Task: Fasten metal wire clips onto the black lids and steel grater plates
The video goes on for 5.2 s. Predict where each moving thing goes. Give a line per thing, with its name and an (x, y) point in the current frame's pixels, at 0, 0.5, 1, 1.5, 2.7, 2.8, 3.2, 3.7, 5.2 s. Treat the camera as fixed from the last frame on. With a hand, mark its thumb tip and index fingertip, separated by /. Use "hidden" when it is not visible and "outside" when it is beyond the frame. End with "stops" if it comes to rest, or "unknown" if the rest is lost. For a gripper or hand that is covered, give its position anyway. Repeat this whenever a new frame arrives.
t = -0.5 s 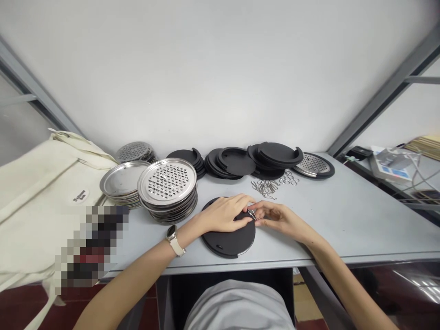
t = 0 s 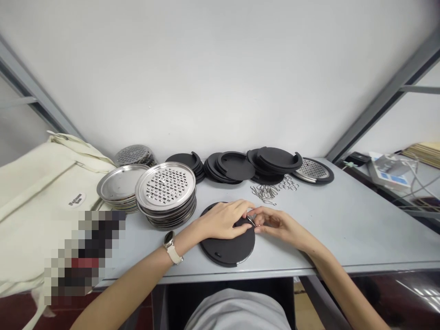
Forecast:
left hand: (249, 226)/(254, 213) (249, 226)/(255, 210) (249, 227)/(253, 210) (249, 227)/(252, 208) (249, 227)/(252, 209) (249, 226)/(252, 209) (249, 227)/(249, 212) (250, 226)/(240, 223) (249, 228)/(254, 203)

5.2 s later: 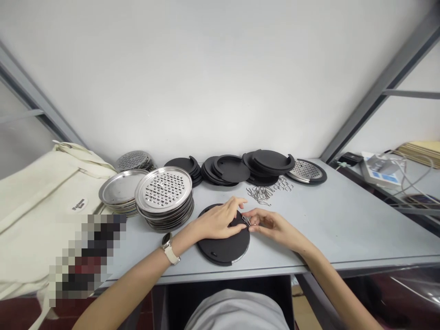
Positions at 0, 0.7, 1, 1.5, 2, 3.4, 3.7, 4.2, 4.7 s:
left hand: (244, 228)/(248, 205) (244, 228)/(253, 205) (245, 227)/(258, 210) (245, 228)/(252, 210) (244, 226)/(259, 208) (239, 227)/(237, 225) stops

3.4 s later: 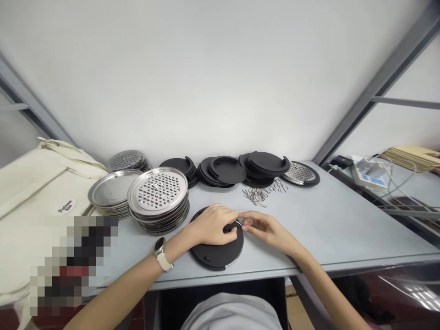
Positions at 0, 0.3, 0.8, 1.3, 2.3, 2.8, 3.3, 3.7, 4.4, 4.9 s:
right hand: (244, 227)/(236, 219) (244, 229)/(236, 221) (246, 232)/(238, 221) (246, 236)/(240, 224) (248, 235)/(239, 223) (247, 235)/(239, 225) (247, 233)/(238, 227) (246, 234)/(239, 227) (250, 235)/(241, 227) (249, 237)/(243, 228)

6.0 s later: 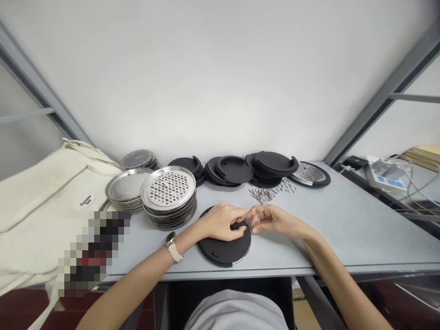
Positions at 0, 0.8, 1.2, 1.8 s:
left hand: (242, 228)/(237, 225) (242, 223)/(237, 221) (237, 208)/(230, 213) (230, 202)/(227, 210)
right hand: (255, 232)/(248, 223) (265, 208)/(260, 196) (248, 220)/(247, 222) (237, 259)/(229, 226)

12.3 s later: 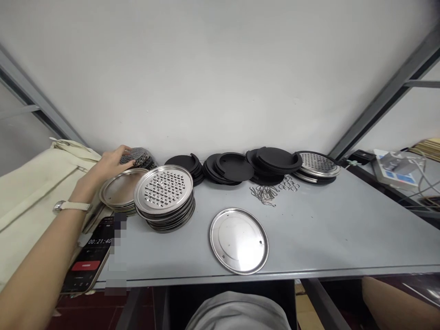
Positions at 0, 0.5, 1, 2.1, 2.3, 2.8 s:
perforated steel grater disc: (135, 155) (122, 146) (253, 280) (243, 236) (241, 242) (241, 240)
left hand: (136, 161)/(130, 152) (122, 147)/(119, 144) outside (234, 278)/(224, 220) stops

